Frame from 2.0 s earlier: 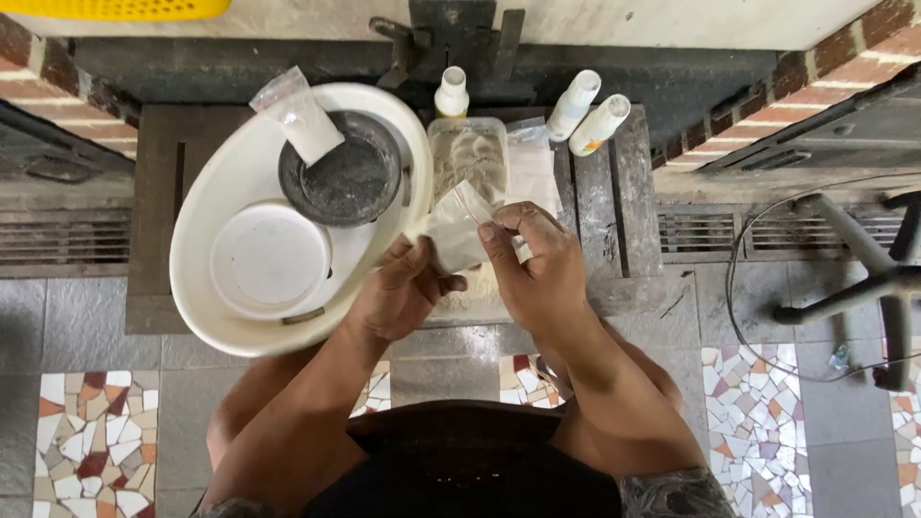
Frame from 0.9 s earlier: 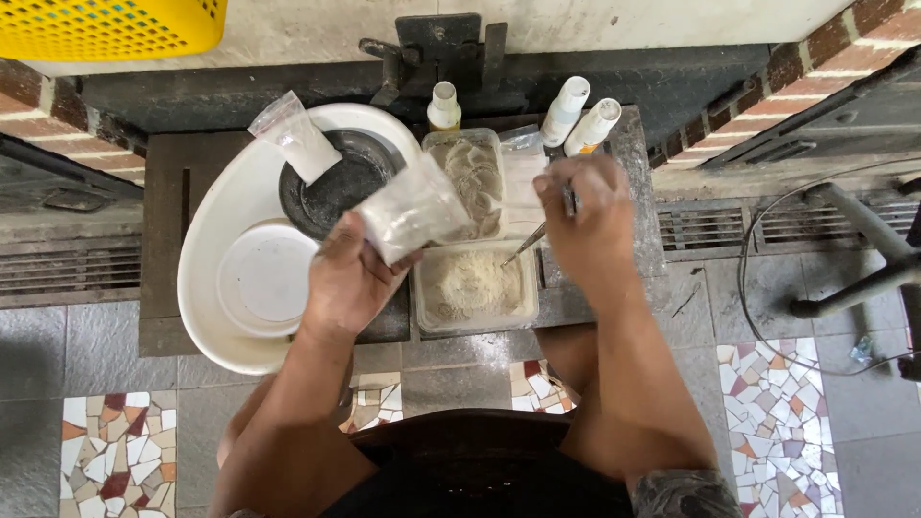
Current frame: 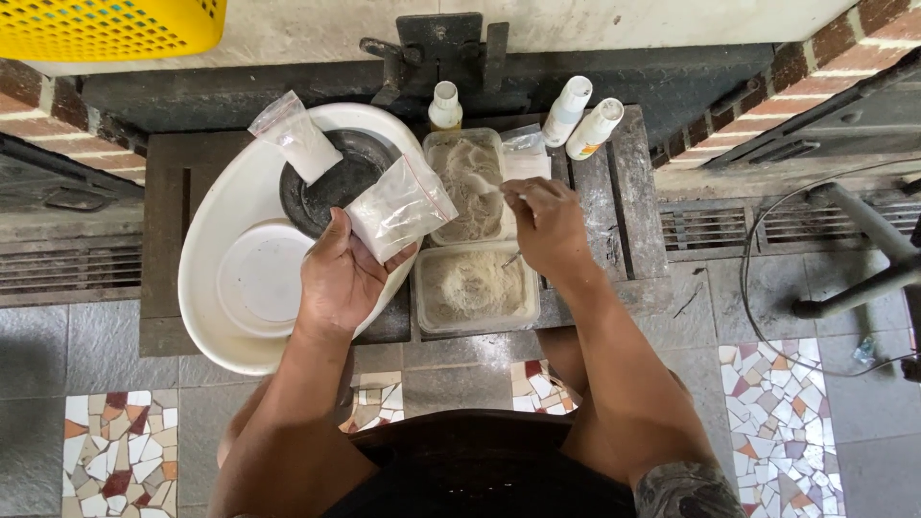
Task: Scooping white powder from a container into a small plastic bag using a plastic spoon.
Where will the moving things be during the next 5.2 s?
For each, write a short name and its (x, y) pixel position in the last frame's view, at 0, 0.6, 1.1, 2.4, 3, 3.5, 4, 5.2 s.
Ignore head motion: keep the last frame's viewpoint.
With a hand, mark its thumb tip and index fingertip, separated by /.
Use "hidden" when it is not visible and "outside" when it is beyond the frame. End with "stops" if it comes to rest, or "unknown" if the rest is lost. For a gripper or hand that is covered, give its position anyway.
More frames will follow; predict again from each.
small clear zip bag of powder: (400, 209) (401, 212) (400, 217) (420, 230) (418, 229) (410, 226) (393, 214) (399, 217)
white plastic spoon: (497, 190) (506, 188) (507, 179) (502, 212) (492, 218) (502, 206) (510, 179) (534, 169)
left hand: (327, 207)/(379, 194) (333, 209)/(379, 199) (335, 210)/(374, 206) (359, 217)/(393, 213) (355, 216)/(391, 211) (345, 212)/(392, 208) (324, 209)/(376, 203) (333, 208)/(383, 204)
right hand: (510, 192)/(501, 196) (518, 191)/(511, 190) (529, 186)/(516, 182) (544, 200)/(522, 208) (534, 218)/(523, 231) (580, 203)/(552, 213) (540, 184)/(522, 176) (610, 161)/(583, 165)

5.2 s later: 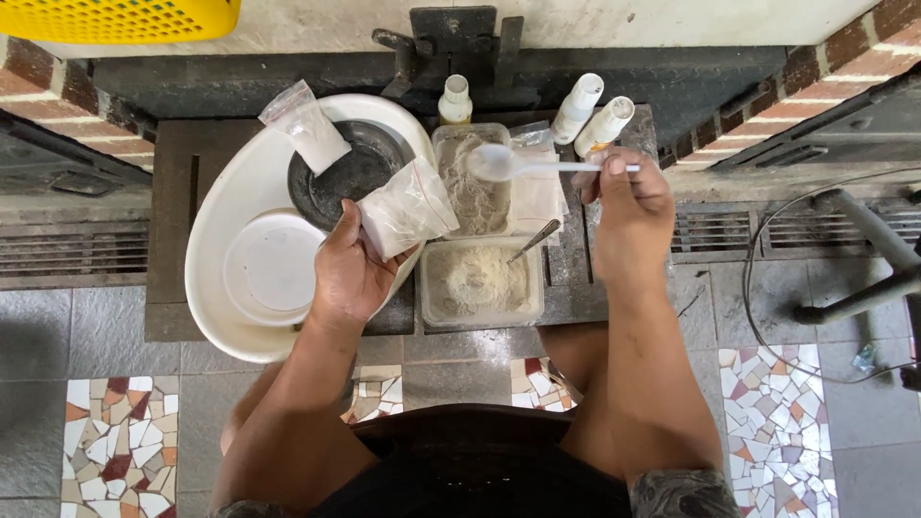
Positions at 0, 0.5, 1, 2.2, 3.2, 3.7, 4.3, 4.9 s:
small clear zip bag of powder: (407, 210) (415, 212) (418, 218) (435, 227) (472, 228) (467, 219) (480, 201) (446, 211)
white plastic spoon: (544, 165) (519, 188) (488, 221) (500, 216) hidden hidden hidden hidden
left hand: (342, 199)/(391, 196) (347, 200)/(395, 199) (353, 204)/(401, 203) (374, 210)/(413, 204) (338, 233)/(364, 236) (346, 291)/(372, 305) (387, 206)/(419, 246) (411, 225)/(423, 203)
right hand: (621, 160)/(594, 162) (584, 180)/(559, 189) (533, 221)/(516, 232) (455, 241)/(470, 224) (485, 240)/(485, 239) (474, 235)/(473, 232) (487, 223)/(482, 226) (493, 206)/(496, 212)

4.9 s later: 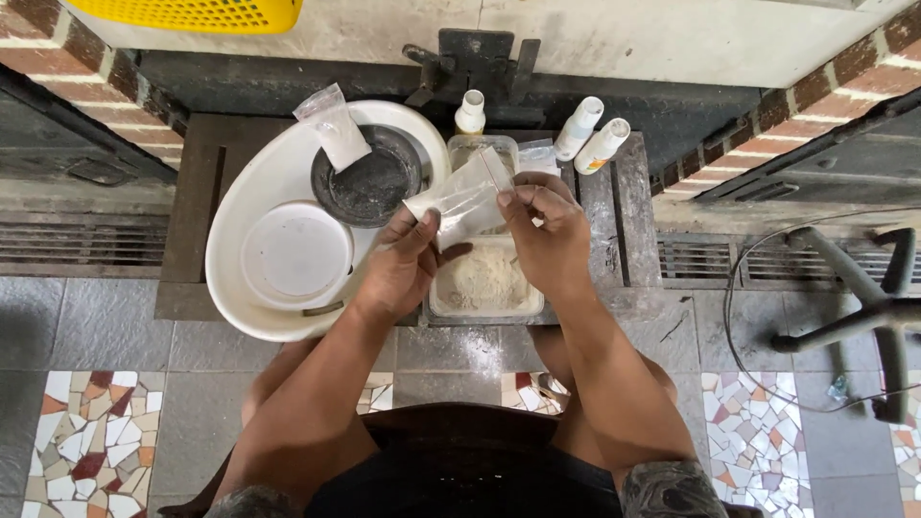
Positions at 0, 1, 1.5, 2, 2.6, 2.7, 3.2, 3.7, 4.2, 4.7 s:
small clear zip bag of powder: (463, 199) (431, 184) (422, 181) (410, 173) (413, 174) (413, 175) (413, 174) (411, 173) (415, 177) (419, 180)
white plastic spoon: hidden hidden (514, 194) (487, 186) (487, 211) (493, 209) (486, 173) (512, 167) (502, 174) (510, 184)
left hand: (431, 209)/(441, 192) (376, 181)/(410, 182) (364, 178)/(395, 177) (352, 173)/(387, 170) (355, 173)/(390, 171) (355, 174)/(390, 171) (355, 173)/(388, 171) (353, 173)/(386, 172) (359, 174)/(392, 172) (363, 175)/(395, 174)
right hand: (506, 195)/(508, 201) (541, 192)/(561, 174) (524, 194)/(519, 191) (489, 192)/(488, 196) (488, 210)/(489, 218) (505, 209)/(500, 217) (494, 188)/(494, 194) (519, 172)/(521, 183) (512, 182)/(509, 186) (524, 186)/(517, 189)

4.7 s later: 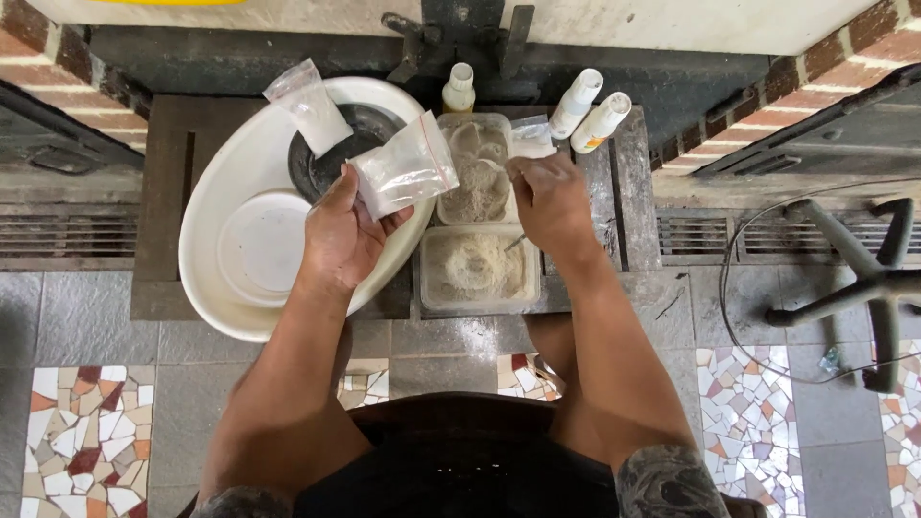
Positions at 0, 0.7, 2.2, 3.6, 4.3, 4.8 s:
small clear zip bag of powder: (404, 168) (405, 168) (411, 180) (437, 201) (415, 180) (406, 184)
white plastic spoon: (502, 170) (517, 169) (554, 153) (530, 174) (515, 167) (529, 156)
left hand: (343, 165)/(378, 163) (346, 162)/(379, 161) (356, 166)/(386, 168) (383, 185)/(417, 182) (383, 170)/(391, 172) (370, 169)/(381, 174)
right hand: (517, 172)/(510, 174) (539, 169)/(528, 175) (618, 139)/(594, 147) (583, 164)/(561, 194) (546, 165)/(535, 161) (564, 157)/(552, 152)

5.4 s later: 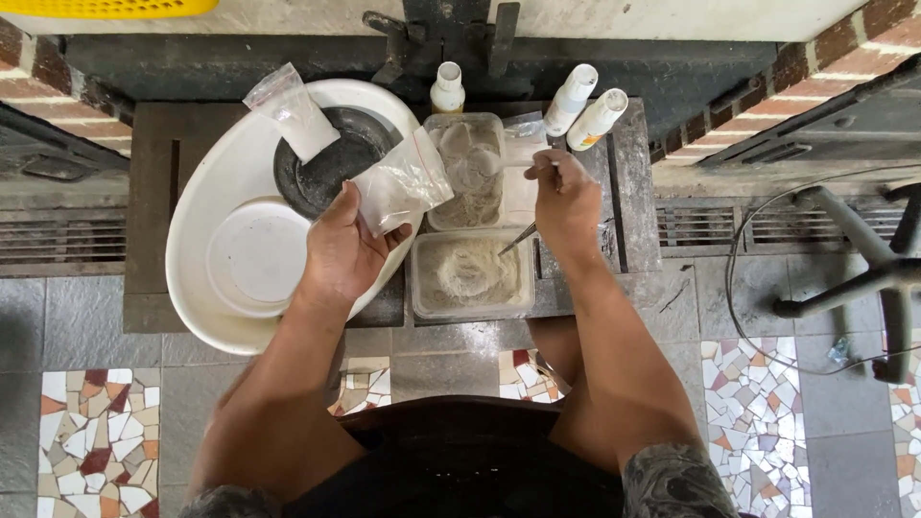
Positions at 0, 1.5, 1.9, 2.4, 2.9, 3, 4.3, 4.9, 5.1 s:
small clear zip bag of powder: (401, 183) (419, 199) (417, 196) (415, 194) (388, 178) (390, 178) stops
white plastic spoon: (515, 164) (501, 188) (487, 196) (489, 192) (530, 153) (515, 165) (507, 169) (515, 159) (513, 163)
left hand: (345, 179)/(381, 181) (364, 187)/(392, 183) (359, 186)/(390, 180) (359, 184)/(390, 180) (339, 180)/(374, 184) (341, 178)/(380, 183) (354, 180)/(375, 179) stops
right hand: (545, 161)/(532, 159) (538, 174)/(521, 190) (529, 191)/(516, 198) (533, 185)/(522, 198) (589, 151)/(571, 159) (555, 161)/(542, 162) (534, 172)/(518, 166) (541, 166)/(528, 159) (542, 164)/(529, 159)

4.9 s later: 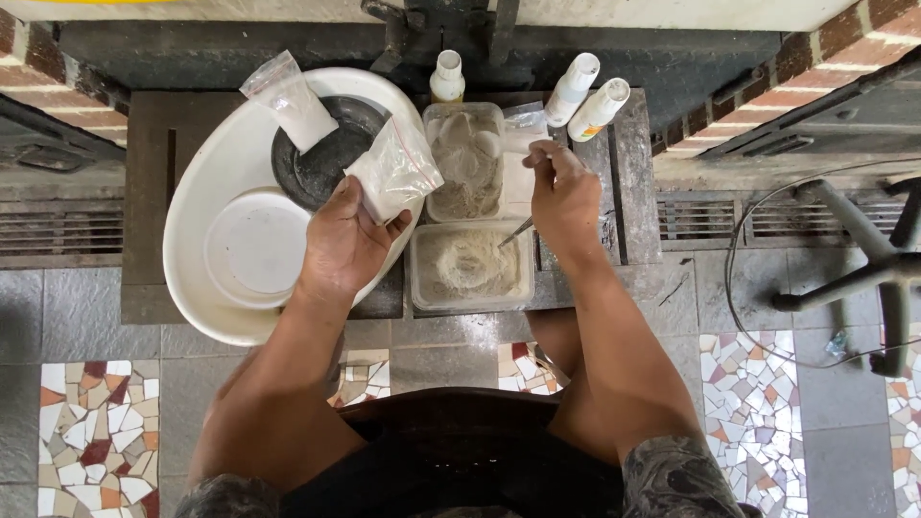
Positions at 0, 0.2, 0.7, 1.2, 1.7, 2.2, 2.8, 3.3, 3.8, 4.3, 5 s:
small clear zip bag of powder: (394, 170) (395, 171) (398, 174) (410, 181) (423, 187) (425, 189) (395, 171) (397, 170) (397, 171) (399, 170) (407, 178)
white plastic spoon: (515, 151) (513, 155) (530, 144) (531, 156) (519, 164) (495, 173) (506, 166) (497, 167) (514, 162) (512, 164) (540, 147)
left hand: (350, 174)/(366, 174) (350, 175)/(367, 174) (352, 178)/(372, 172) (362, 179)/(382, 173) (366, 180)/(394, 174) (363, 180)/(405, 175) (326, 167)/(372, 163) (327, 166)/(372, 163) (327, 166)/(374, 162) (328, 166)/(375, 162) (333, 166)/(382, 167)
right hand: (541, 158)/(528, 151) (542, 156)/(529, 151) (576, 142)/(557, 141) (602, 144)/(576, 156) (573, 153)/(554, 164) (543, 174)/(524, 179) (541, 163)/(525, 160) (524, 167)/(511, 165) (547, 163)/(528, 160) (538, 163)/(525, 162) (597, 138)/(574, 142)

